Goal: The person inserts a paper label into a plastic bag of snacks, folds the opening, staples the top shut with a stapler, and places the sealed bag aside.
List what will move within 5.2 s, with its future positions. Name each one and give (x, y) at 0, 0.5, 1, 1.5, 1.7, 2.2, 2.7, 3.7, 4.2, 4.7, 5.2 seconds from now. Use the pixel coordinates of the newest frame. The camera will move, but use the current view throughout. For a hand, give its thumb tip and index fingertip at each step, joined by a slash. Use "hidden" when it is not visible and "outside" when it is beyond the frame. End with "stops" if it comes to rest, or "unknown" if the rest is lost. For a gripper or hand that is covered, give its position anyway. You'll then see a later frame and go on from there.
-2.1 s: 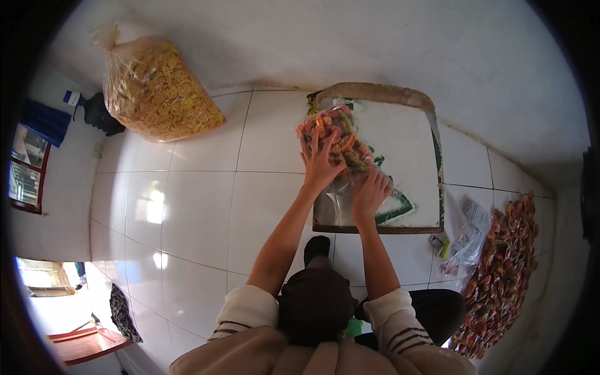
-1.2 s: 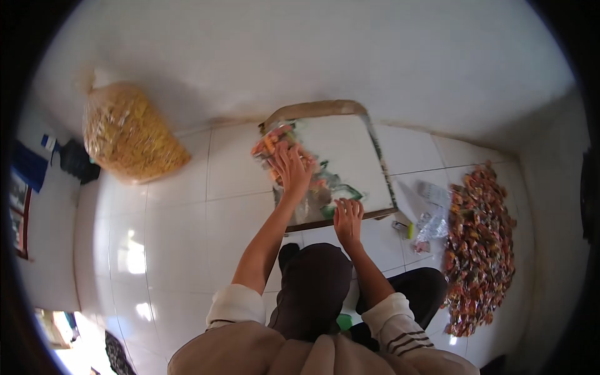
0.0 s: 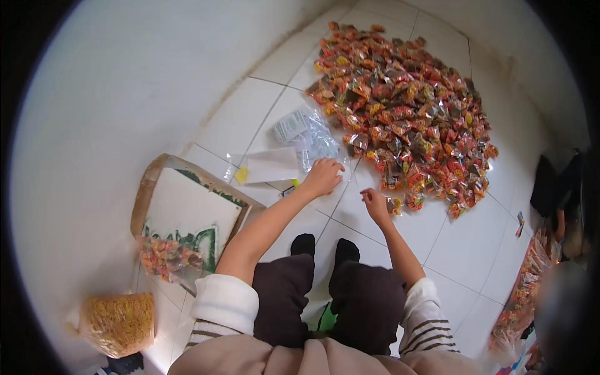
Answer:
small orange snack packet: hidden (359, 140) (331, 128) (218, 212) (169, 259) (211, 271) (191, 270) hidden hidden hidden hidden
left hand: (338, 182)/(340, 172) (354, 144)/(356, 133) (329, 134)/(322, 132) (208, 227)/(208, 198) (151, 262)/(159, 237) (151, 273)/(151, 264) (163, 269)/(160, 262) (164, 261)/(151, 253) (167, 261)/(152, 252) (171, 264)/(152, 251) (159, 270)/(147, 267)
right hand: (364, 196)/(362, 193) (362, 145)/(362, 133) (338, 133)/(338, 123) (219, 231)/(229, 196) (171, 281)/(169, 250) (212, 273)/(209, 263) (193, 275)/(189, 263) (176, 270)/(166, 264) (173, 265)/(165, 261) (182, 265)/(175, 261) (183, 272)/(176, 267)

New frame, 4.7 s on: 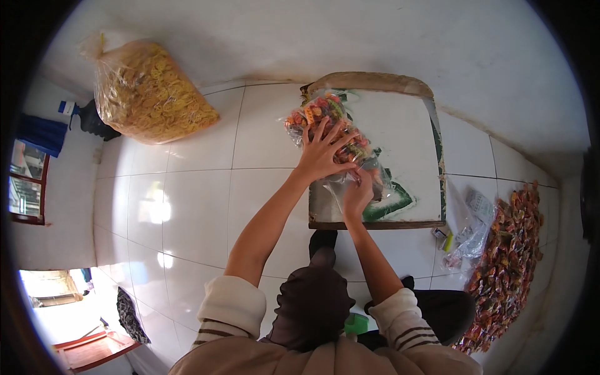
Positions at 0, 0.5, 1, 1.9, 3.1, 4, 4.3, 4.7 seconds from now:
clear plastic bag of paper labels: (473, 224) (473, 224) (473, 224) (473, 224) (481, 226) (482, 233) (482, 233) (483, 227)
white paper label with green print: hidden hidden hidden hidden hidden (508, 258) (479, 248) (477, 231)
left hand: (354, 168)/(356, 134) (339, 156)/(328, 133) (345, 177)/(345, 156) (479, 254)/(484, 245) (461, 248)/(467, 249) (500, 230)/(497, 220) (464, 227)/(466, 226) (461, 241)/(468, 233)
right hand: (354, 180)/(355, 169) (362, 195)/(362, 181) (356, 194)/(353, 179) (463, 286)/(464, 281) (470, 271)/(468, 272) (500, 238)/(499, 238) (468, 245)/(471, 242) (464, 272)/(464, 270)

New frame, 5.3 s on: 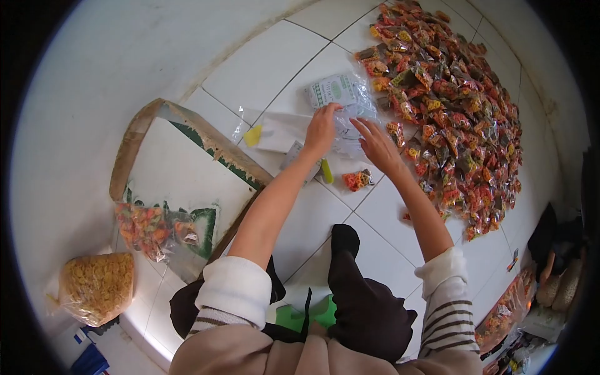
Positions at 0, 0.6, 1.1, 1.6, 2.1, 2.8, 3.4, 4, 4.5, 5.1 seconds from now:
stack of green-printed paper labels: hidden hidden hidden hidden hidden (361, 139) (363, 139) (307, 148) (291, 163) (299, 175)
white paper label with green print: hidden hidden hidden hidden hidden hidden hidden (319, 140) (306, 157) (305, 164)
left hand: (336, 124)/(339, 108) (339, 113)/(334, 104) (343, 103)/(341, 93) (345, 107)/(342, 94) (353, 114)/(348, 95) (355, 103)/(349, 83) (363, 105)/(363, 97) (284, 152)/(286, 136) (316, 176)/(287, 158) (305, 170)/(285, 157)
right hand: (363, 141)/(357, 119) (357, 134)/(352, 125) (351, 110)/(357, 99) (346, 107)/(353, 107) (363, 115)/(366, 116) (372, 124)/(375, 108) (375, 135)/(375, 116) (343, 148)/(350, 122) (315, 162)/(319, 144) (314, 153)/(316, 147)

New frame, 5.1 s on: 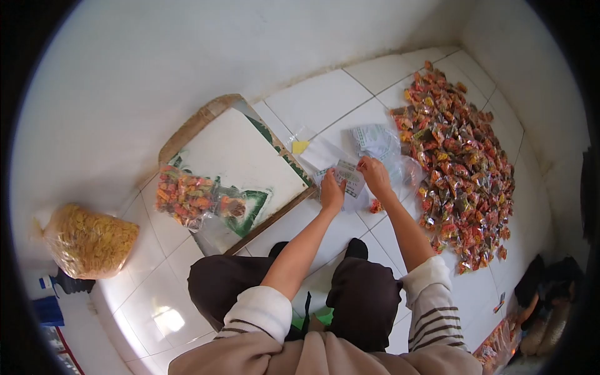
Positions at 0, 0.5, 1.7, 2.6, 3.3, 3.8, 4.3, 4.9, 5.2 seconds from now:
clear plastic bag of colorful snack packets: (194, 198) (194, 198) (188, 206) (190, 198) hidden hidden (185, 201) stops
white paper label with green print: (349, 176) (338, 149) (240, 225) (208, 205) (202, 207) (198, 211) (194, 215) (183, 211) (172, 207)
left hand: (346, 182)/(333, 170) (327, 143)/(319, 139) (216, 221)/(203, 207) (187, 202)/(177, 189) unknown
right hand: (358, 168)/(361, 164) (352, 139)/(352, 128) (250, 233)/(250, 224) (218, 206)/(215, 198) (206, 217)/(205, 209) (204, 214)/(208, 206) (227, 230)/(214, 222) (203, 219)/(186, 213) (188, 221)/(174, 209)

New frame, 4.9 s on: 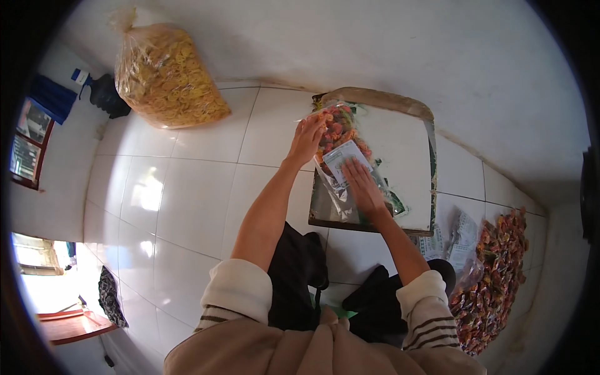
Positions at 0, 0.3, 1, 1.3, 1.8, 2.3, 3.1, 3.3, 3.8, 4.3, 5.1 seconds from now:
clear plastic bag of colorful snack packets: (341, 150) (340, 150) (345, 156) (346, 158) (348, 162) (345, 156) (370, 180) (387, 190) (394, 192) (392, 194) (388, 189)
white paper label with green print: (346, 161) (340, 148) (343, 150) (343, 150) (344, 150) (341, 149) hidden hidden hidden hidden hidden
left hand: (322, 129)/(325, 118) (320, 128)/(322, 116) (335, 147)/(319, 123) (363, 211)/(328, 187) (341, 213)/(333, 196) (339, 208)/(332, 202) (340, 102)/(323, 90) (358, 117)/(348, 106) (376, 195)/(374, 153) (379, 194)/(374, 146) (375, 189)/(367, 146)
right hand: (353, 183)/(345, 165) (336, 171)/(337, 150) (375, 217)/(380, 201) (394, 202)/(410, 197) (374, 220)/(387, 209) (366, 199)/(372, 194) (455, 124)/(451, 134) (465, 147)/(461, 158) (465, 172)/(462, 181) (431, 171)/(425, 157) (412, 180)/(406, 160)

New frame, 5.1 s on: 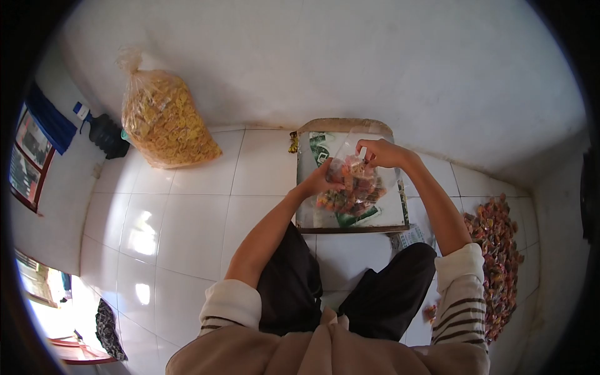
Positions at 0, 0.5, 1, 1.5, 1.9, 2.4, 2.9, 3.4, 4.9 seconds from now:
clear plastic bag of colorful snack packets: (352, 185) (353, 186) (352, 189) (351, 190) (352, 192) (352, 192) (356, 195) (351, 197) (351, 177)
left hand: (343, 188)/(333, 159) (349, 189)/(345, 161) (362, 179)/(354, 154) (362, 179)/(359, 157) (362, 181)/(361, 156) (361, 179)/(360, 159) (364, 182)/(369, 163) (363, 184)/(364, 164) (344, 183)/(337, 158)
right hand: (367, 171)/(360, 158) (375, 165)/(372, 159) (372, 162)/(372, 156) (377, 173)/(379, 172) (364, 177)/(377, 170) (364, 175)/(370, 167) (367, 183)/(371, 182) (375, 180)/(381, 178) (404, 152)/(413, 128)

